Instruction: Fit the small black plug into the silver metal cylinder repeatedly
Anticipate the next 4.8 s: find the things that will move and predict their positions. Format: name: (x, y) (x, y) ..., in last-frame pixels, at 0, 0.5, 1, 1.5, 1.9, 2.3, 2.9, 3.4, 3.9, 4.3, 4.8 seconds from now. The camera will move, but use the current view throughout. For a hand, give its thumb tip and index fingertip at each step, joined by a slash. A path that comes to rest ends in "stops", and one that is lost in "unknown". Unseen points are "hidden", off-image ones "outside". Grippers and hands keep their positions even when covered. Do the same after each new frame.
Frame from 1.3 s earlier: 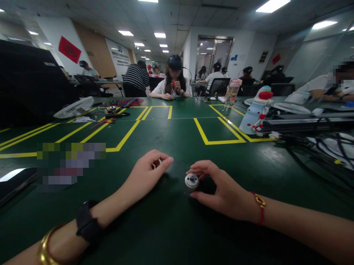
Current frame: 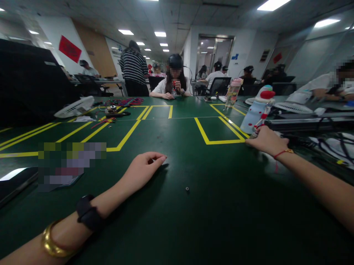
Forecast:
silver metal cylinder: (238, 151) (253, 140) (253, 140) (253, 140) (252, 141) (212, 155) (193, 181) (196, 180) (250, 140) stops
small black plug: (188, 190) hidden hidden hidden hidden hidden (193, 174) (190, 181) (188, 187) (188, 187) (229, 152)
left hand: (166, 157)/(167, 159) (167, 159)/(168, 160) (167, 159)/(168, 161) (168, 159)/(168, 162) (167, 160)/(168, 162) (168, 160)/(168, 162) (186, 171)/(191, 168) (188, 184)/(188, 183) (162, 153)/(161, 154) (163, 154)/(161, 157) (162, 155)/(161, 158)
right hand: (245, 138)/(255, 132) (207, 165)/(205, 164) (257, 131)/(261, 131) (256, 132)/(261, 133) (256, 137)/(259, 134) (219, 157)/(214, 147) (196, 195)/(193, 168) (199, 194)/(193, 174) (243, 141)/(250, 135) (204, 173)/(197, 160) (250, 132)/(251, 133)

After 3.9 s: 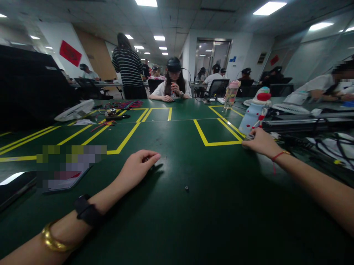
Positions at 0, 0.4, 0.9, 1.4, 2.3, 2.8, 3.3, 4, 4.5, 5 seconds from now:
silver metal cylinder: (248, 141) (250, 142) (250, 142) (250, 142) (249, 142) (198, 170) (191, 183) (204, 170) (229, 156) (252, 143)
small black plug: (187, 188) (187, 188) (227, 153) (253, 130) hidden hidden (192, 177) (188, 184) (185, 189) hidden
left hand: (162, 155)/(161, 156) (162, 156)/(161, 159) (162, 157)/(161, 160) (162, 157)/(161, 161) (162, 157)/(161, 161) (163, 158)/(161, 161) (187, 174)/(192, 171) (185, 183)/(184, 177) (163, 155)/(165, 159) (164, 156)/(165, 160)
right hand: (241, 142)/(248, 136) (203, 174)/(196, 161) (248, 133)/(249, 134) (254, 132)/(255, 133) (251, 139)/(254, 136) (205, 174)/(199, 160) (193, 197)/(191, 168) (205, 174)/(203, 159) (240, 141)/(247, 133) (206, 166)/(201, 166)

